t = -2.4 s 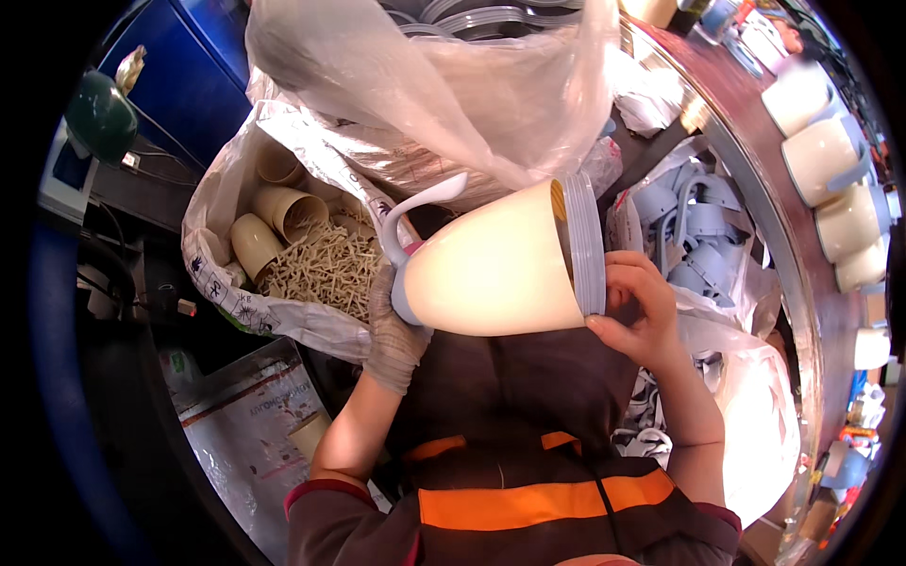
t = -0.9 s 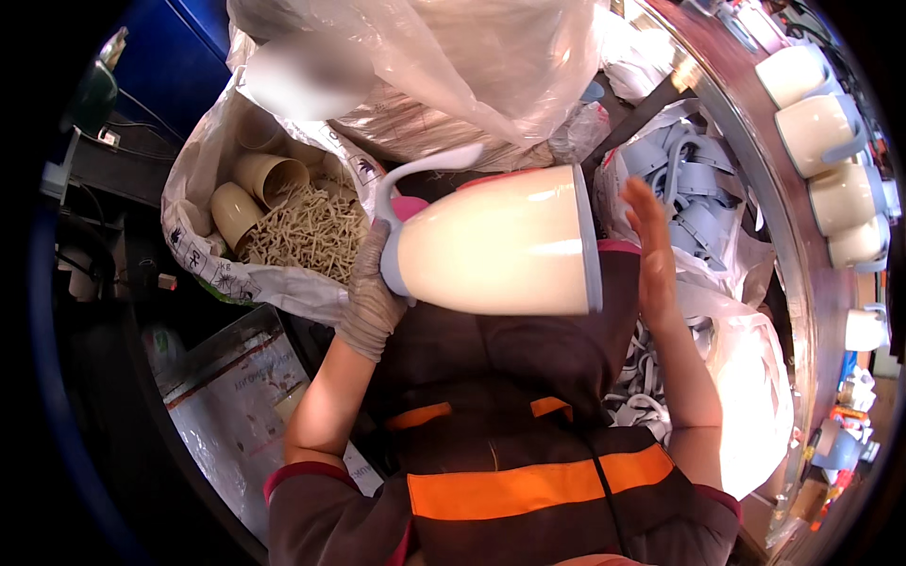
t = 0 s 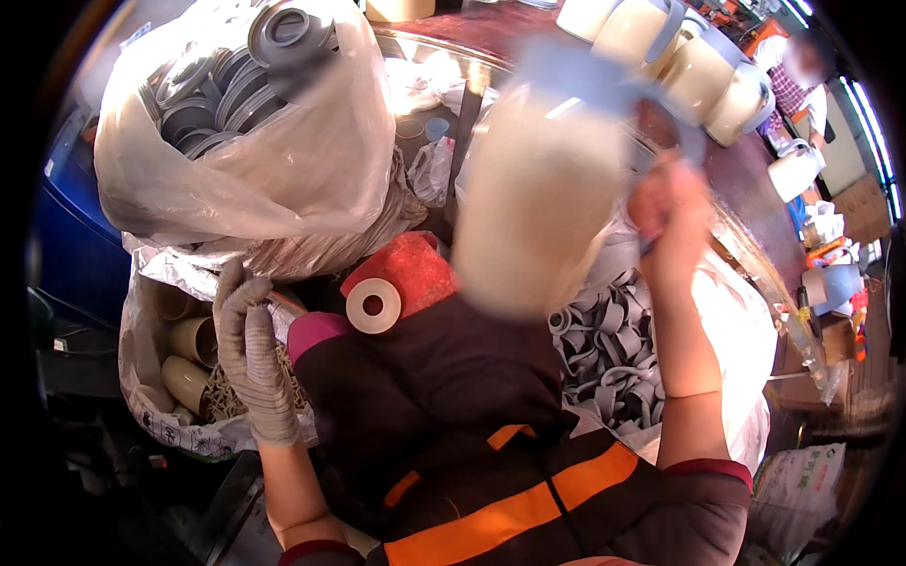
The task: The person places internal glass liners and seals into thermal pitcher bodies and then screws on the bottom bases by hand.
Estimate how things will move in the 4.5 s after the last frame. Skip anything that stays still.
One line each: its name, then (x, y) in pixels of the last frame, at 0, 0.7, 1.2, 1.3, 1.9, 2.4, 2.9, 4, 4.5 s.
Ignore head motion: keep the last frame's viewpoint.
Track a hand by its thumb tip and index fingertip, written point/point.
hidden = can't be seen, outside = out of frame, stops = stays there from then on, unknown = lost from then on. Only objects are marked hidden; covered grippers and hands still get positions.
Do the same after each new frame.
cream pitcher with blue handle: (545, 184) hidden hidden hidden (678, 118) stops
cream pitcher body: hidden (347, 527) (291, 506) (305, 480) (396, 313) (404, 431) (416, 440) (381, 427) (435, 396)
left hand: (265, 311)/(271, 286) (313, 529)/(305, 528) (242, 462)/(248, 461) (266, 420)/(273, 423) (362, 401)/(333, 370) (401, 389)/(387, 384) (387, 400)/(387, 389) (337, 371)/(345, 364) (389, 345)/(408, 334)
right hand: (668, 175)/(643, 172) (580, 159)/(590, 142) (373, 349)/(358, 322) (350, 407)/(328, 387) (460, 272)/(430, 276) (428, 386)/(409, 314) (423, 400)/(410, 373) (413, 380)/(415, 361) (579, 340)/(577, 348)

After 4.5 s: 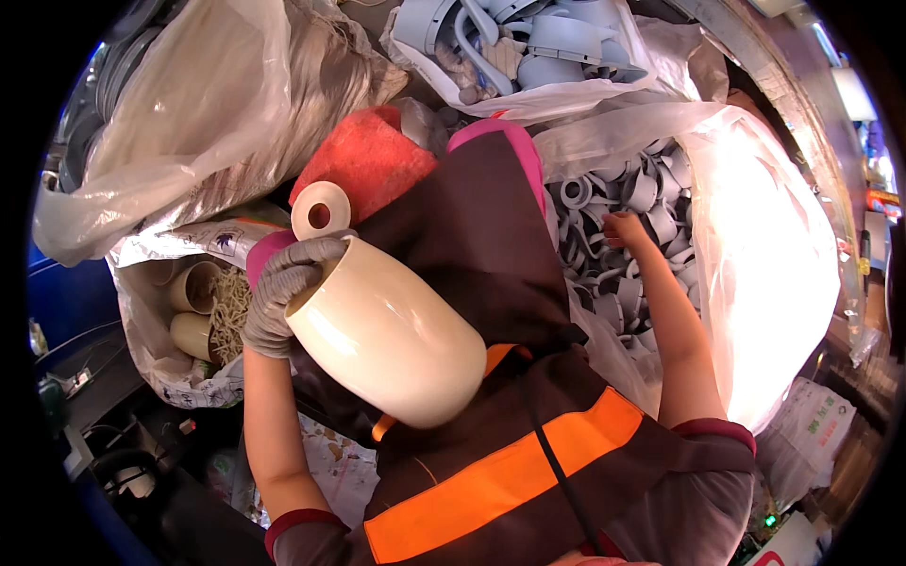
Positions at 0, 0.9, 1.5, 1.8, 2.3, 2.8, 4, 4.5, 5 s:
cream pitcher body: (388, 334) (396, 351) (404, 354) (410, 353) (414, 361) (424, 351) (330, 213) (343, 218) (412, 186)
blue pitcher top with spout and handle: hidden (496, 151) (373, 237) (391, 233) (383, 263) (417, 249) (312, 171) (342, 119) (384, 62)
white plastic ring: (321, 214) (321, 214) (321, 214) (321, 214) (321, 214) (321, 215) (260, 108) (313, 114) (313, 172)
left hand: (322, 279)/(351, 254) (335, 265)/(387, 240) (294, 246)/(351, 219) (305, 248)/(368, 226) (346, 303)/(380, 249) (309, 229)/(318, 189) (262, 149)/(225, 80) (317, 160)/(265, 86) (297, 176)/(277, 149)
right hand: (603, 214)/(601, 222) (569, 171)/(567, 146) (407, 204)/(401, 204) (431, 206)/(425, 200) (425, 233)/(420, 218) (463, 214)/(506, 238) (380, 180)/(401, 149) (385, 172)/(404, 145) (485, 50)/(478, 58)

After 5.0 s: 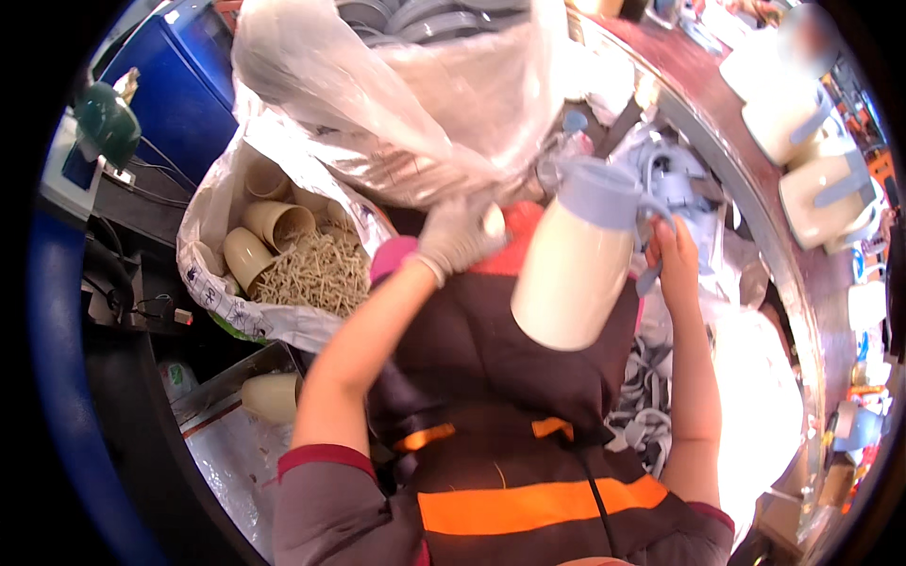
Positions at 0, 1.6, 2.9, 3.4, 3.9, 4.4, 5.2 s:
cream pitcher body: (572, 276) (414, 241) (468, 276) (461, 293) (467, 276) (503, 281) (469, 301)
blue pitcher top with spout and handle: (603, 194) (338, 291) (379, 285) (402, 298) (389, 289) (408, 283) (401, 240)
white plastic ring: (490, 221) hidden hidden hidden hidden (467, 233) (467, 233)
round gray-blue pitcher base: hidden (443, 21) (550, 257) (527, 270) (556, 266) (587, 271) (522, 350)
left hand: (503, 217)/(494, 189) (312, 278)/(340, 261) (363, 255)/(398, 247) (396, 267)/(430, 258) (383, 264)/(417, 253) (388, 266)/(416, 252) (367, 242)/(416, 229)
right hand: (660, 225)/(649, 226) (470, 30)/(499, 26) (552, 290)/(544, 256) (532, 303)/(525, 240) (578, 261)/(569, 187) (603, 219)/(568, 175) (544, 337)/(578, 266)

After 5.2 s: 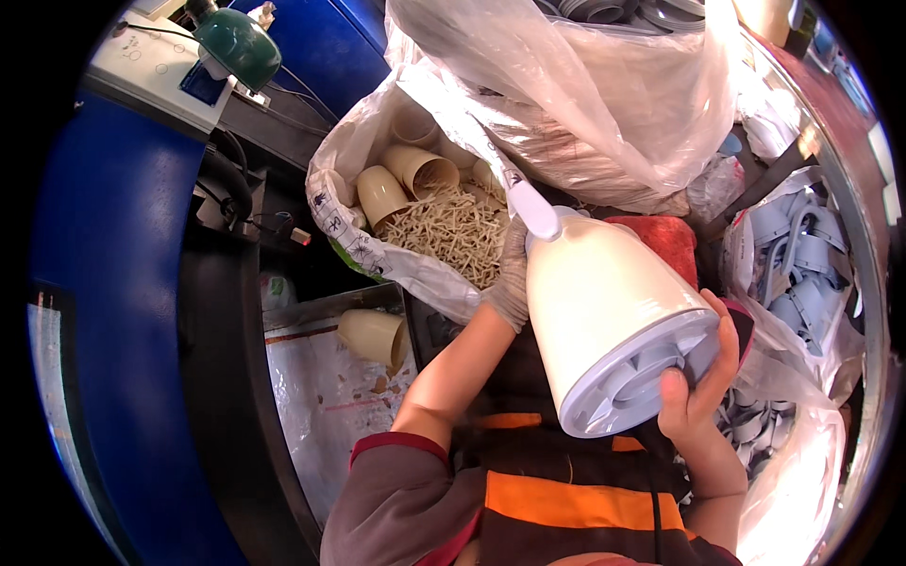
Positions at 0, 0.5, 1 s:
cream pitcher body: (602, 304) (604, 298) (604, 285)
blue pitcher top with spout and handle: (552, 224) (559, 235) (565, 241)
left hand: (518, 216)/(570, 216) (537, 228)/(586, 235) (546, 233)/(586, 240)

